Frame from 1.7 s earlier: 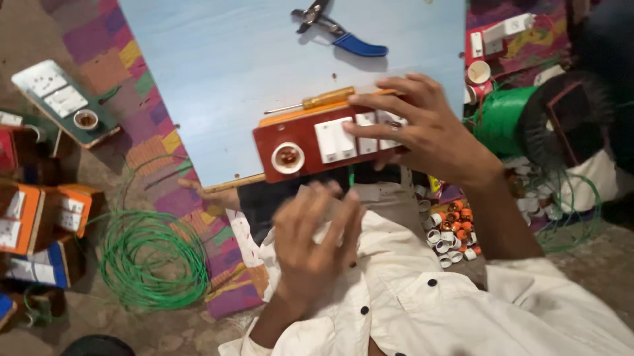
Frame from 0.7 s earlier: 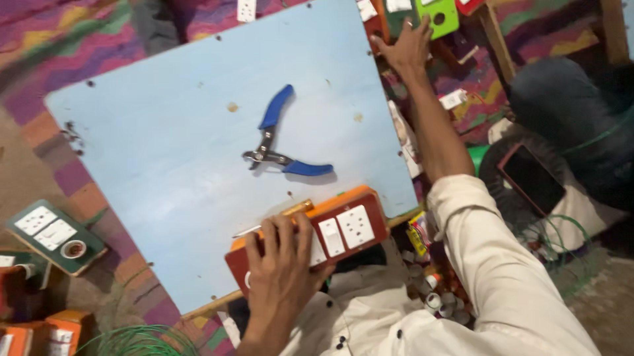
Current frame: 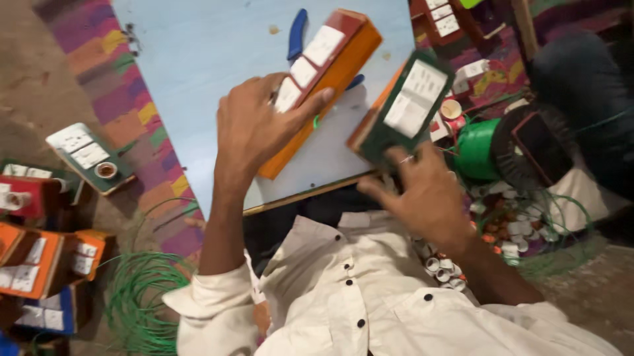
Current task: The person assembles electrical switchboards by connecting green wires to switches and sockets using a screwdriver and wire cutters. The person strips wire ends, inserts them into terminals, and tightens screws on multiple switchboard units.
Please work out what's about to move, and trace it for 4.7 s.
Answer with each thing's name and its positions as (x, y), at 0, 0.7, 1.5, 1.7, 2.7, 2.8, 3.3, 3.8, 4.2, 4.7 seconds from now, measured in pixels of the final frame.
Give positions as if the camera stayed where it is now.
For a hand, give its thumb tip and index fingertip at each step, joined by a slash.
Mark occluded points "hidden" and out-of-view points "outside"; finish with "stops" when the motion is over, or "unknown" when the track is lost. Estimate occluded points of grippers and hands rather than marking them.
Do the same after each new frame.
red switchboard with orange box: (315, 89) (105, 282) outside stops
green switchboard faceplate: (408, 109) (341, 157) (354, 155) (354, 155) (344, 163) (342, 164) (343, 162) (343, 162) (341, 164) (322, 234)
orange-edged wooden box: (381, 107) (334, 144) (354, 152) stops
orange bulb holder base: hidden hidden hidden hidden hidden hidden hidden (338, 232) (296, 232) (296, 218)
white bulb holder ring: hidden hidden hidden hidden hidden hidden (440, 158) (382, 211) (368, 221) (353, 231)
left hand: (325, 102)/(291, 91) (80, 278)/(89, 263) (95, 196)/(72, 199) (216, 200)/(205, 205) (317, 179)/(293, 152) (318, 180)/(294, 153) (315, 226)/(310, 225) (329, 215)/(344, 218) (306, 236)/(293, 214) (304, 228)/(279, 202)
right hand: (370, 186)/(397, 151) (342, 188)/(332, 133) (403, 158)/(413, 128) (453, 139)/(458, 139) (425, 219)/(444, 217) (437, 204)/(451, 205) (431, 152)/(437, 150) (376, 219)/(389, 210) (339, 200)/(321, 155) (330, 253)/(316, 210)

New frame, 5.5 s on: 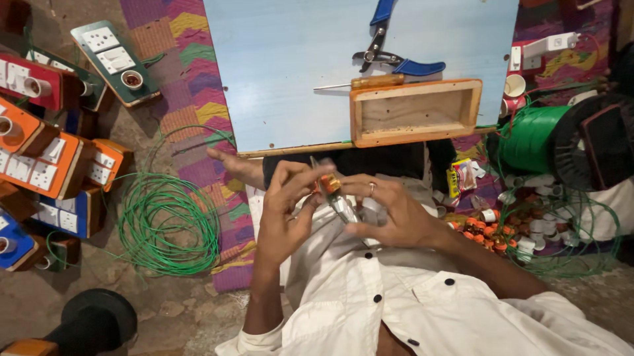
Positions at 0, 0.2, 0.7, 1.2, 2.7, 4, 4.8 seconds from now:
green switchboard faceplate: (335, 201) (344, 203) (354, 203) (355, 201) (371, 216) (378, 118) (383, 109)
orange bulb holder base: (327, 185) (332, 192) (341, 192) (345, 193) (368, 208) (337, 122) (346, 114)
white bulb holder ring: (381, 184) (377, 182) (359, 185) (365, 189) (383, 211) hidden hidden
left hand: (320, 201)/(321, 171) (322, 213)/(334, 189) (339, 205)/(353, 184) (340, 205)/(355, 183) (350, 231)/(380, 219) (332, 141)/(315, 109) (221, 185)/(217, 181)
right hand: (354, 224)/(341, 186) (368, 195)/(357, 168) (362, 202)/(363, 170) (371, 204)/(362, 180) (383, 223)/(393, 229) (398, 120)/(429, 77) (437, 120)/(448, 82)

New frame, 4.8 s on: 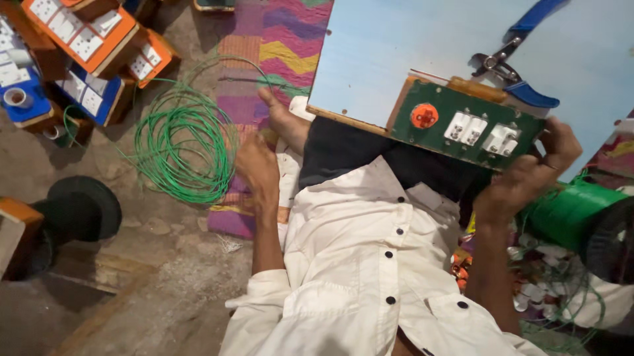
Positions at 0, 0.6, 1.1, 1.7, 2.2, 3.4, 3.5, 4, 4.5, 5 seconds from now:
blue-handled wire cutters: (511, 59) (511, 59) (511, 59) (511, 59) (577, 66) (571, 89) (559, 17) stops
yellow-handled screwdriver: (464, 86) (464, 86) (464, 86) (464, 86) (464, 86) (464, 86) (464, 86) (599, 174) (550, 181) (525, 184)
green wire: (186, 146) (366, 208) (393, 209) (386, 198) (393, 173) (410, 174) (408, 173) (412, 162) (409, 156) (400, 163)
left hand: (260, 133)/(258, 127) (300, 208)/(300, 191) (282, 184)/(270, 139) (426, 201)/(432, 188) (414, 166)/(425, 153) (483, 183)/(456, 172) (482, 171)/(474, 159) (495, 171)/(489, 149) (487, 161)/(485, 150) (465, 175)/(464, 164)
right hand: (528, 163)/(551, 128) (417, 220)/(423, 212) (439, 230)/(452, 222) (438, 198)/(461, 194) (560, 82)/(602, 50) (512, 119)/(585, 69) (483, 101)/(509, 57) outside (556, 199)/(566, 197) (505, 223)/(522, 229)

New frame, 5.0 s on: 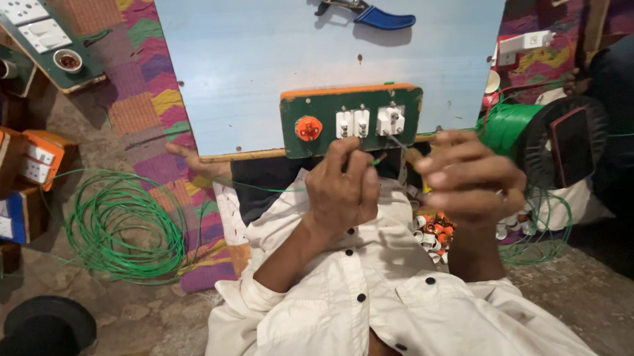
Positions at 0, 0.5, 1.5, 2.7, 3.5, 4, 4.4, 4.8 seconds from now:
blue-handled wire cutters: (362, 10) (362, 10) (362, 10) (429, 0) (376, 180) (394, 185) (416, 143) (410, 141)
yellow-handled screwdriver: (416, 158) (423, 155) (418, 152) (336, 85) stops
green wire: (292, 190) (291, 194) (291, 177) (287, 177) (274, 181) (274, 183) (278, 165) (269, 166)
left hand: (374, 162)/(366, 154) (358, 165)/(372, 136) (370, 150)/(388, 121) (398, 148)/(388, 126) (355, 168)/(350, 153) (367, 174)/(334, 194) (371, 147)/(363, 123) (352, 142)/(339, 142)
right hand: (411, 203)/(424, 206) (437, 186)/(444, 184) (428, 181)/(437, 169) (409, 3)/outside (357, 186)/(365, 178) (374, 195)/(377, 179) (389, 140)/(417, 116) (386, 137)/(411, 113)

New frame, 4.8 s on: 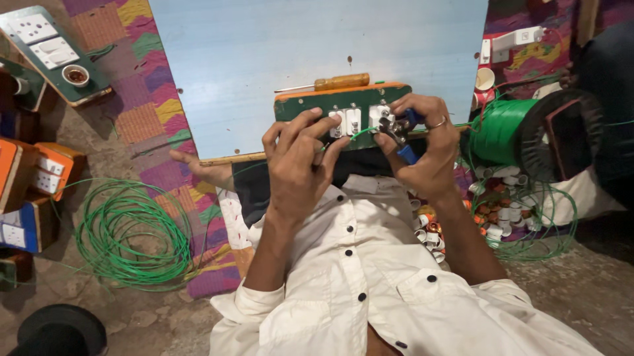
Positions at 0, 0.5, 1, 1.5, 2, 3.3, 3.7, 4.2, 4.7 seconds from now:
green switchboard faceplate: (343, 121) (343, 121) (344, 121) (343, 121) (342, 122) (311, 130) (242, 140) (273, 145) (285, 151)
blue-handled wire cutters: (400, 133) (408, 135) (412, 133) (419, 145) (414, 141) (344, 34) stops
yellow-handled screwdriver: (328, 84) (328, 84) (328, 84) (328, 84) (328, 84) (380, 71) (443, 83) (378, 154) (358, 165)
orange bulb holder base: (301, 126) (301, 126) (301, 126) (301, 126) (301, 126) (275, 163) (287, 199) (308, 207) (320, 210)
white bulb holder ring: hidden hidden hidden hidden hidden hidden (287, 198) (308, 206) (318, 209)
green wire: (266, 164) (265, 164) (266, 164) (285, 162) (285, 163) (116, 247) (115, 244) stops
left hand: (346, 138)/(332, 138) (348, 136)/(338, 124) (350, 145)/(331, 157) (369, 139)/(374, 129) (381, 142)/(374, 124) (330, 171)/(275, 154) (215, 174)/(235, 119) (257, 165)/(291, 137) (273, 165)/(290, 132)
right hand: (378, 132)/(401, 108) (385, 130)/(401, 111) (388, 139)/(406, 110) (394, 140)/(415, 108) (414, 148)/(425, 124) (366, 69)/(359, 71) (412, 82)/(407, 65) (369, 165)/(418, 153) (365, 205)/(383, 199)

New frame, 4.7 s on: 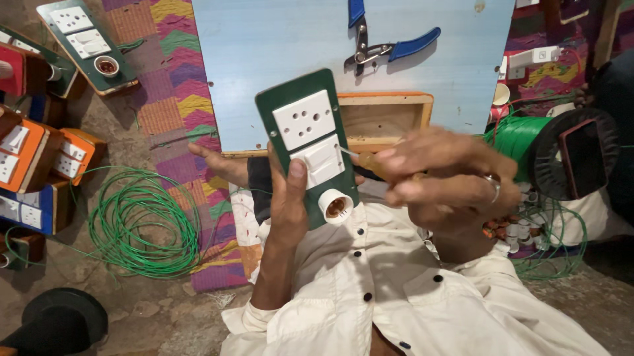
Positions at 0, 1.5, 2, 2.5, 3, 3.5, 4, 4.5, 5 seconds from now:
green switchboard faceplate: (308, 148) (315, 172) (321, 175) (275, 158) (287, 157) (307, 160) (311, 167) (322, 171) (327, 183)
yellow-handled screwdriver: (381, 164) (367, 177) (368, 180) (357, 179) (357, 183) (366, 180) (367, 182) (372, 184) (371, 189)
orange bulb holder base: (337, 208) hidden hidden (316, 207) (324, 205) hidden hidden hidden hidden
white bulb holder ring: (336, 207) hidden hidden (316, 206) (323, 204) hidden hidden hidden hidden
left hand: (296, 160)/(313, 131) (331, 196)/(308, 183) (326, 199)/(311, 184) (293, 181)/(274, 143) (305, 185)/(265, 151) (322, 185)/(299, 176) (323, 191)/(303, 181) (332, 196)/(311, 183) (335, 201)/(318, 182)
right hand: (386, 202)/(406, 197) (376, 184)/(354, 166) (369, 188)/(343, 168) (361, 189)/(338, 169) (382, 191)/(337, 164) (366, 191)/(369, 175) (365, 190)/(370, 175) (371, 183)/(379, 174) (375, 195)/(380, 203)

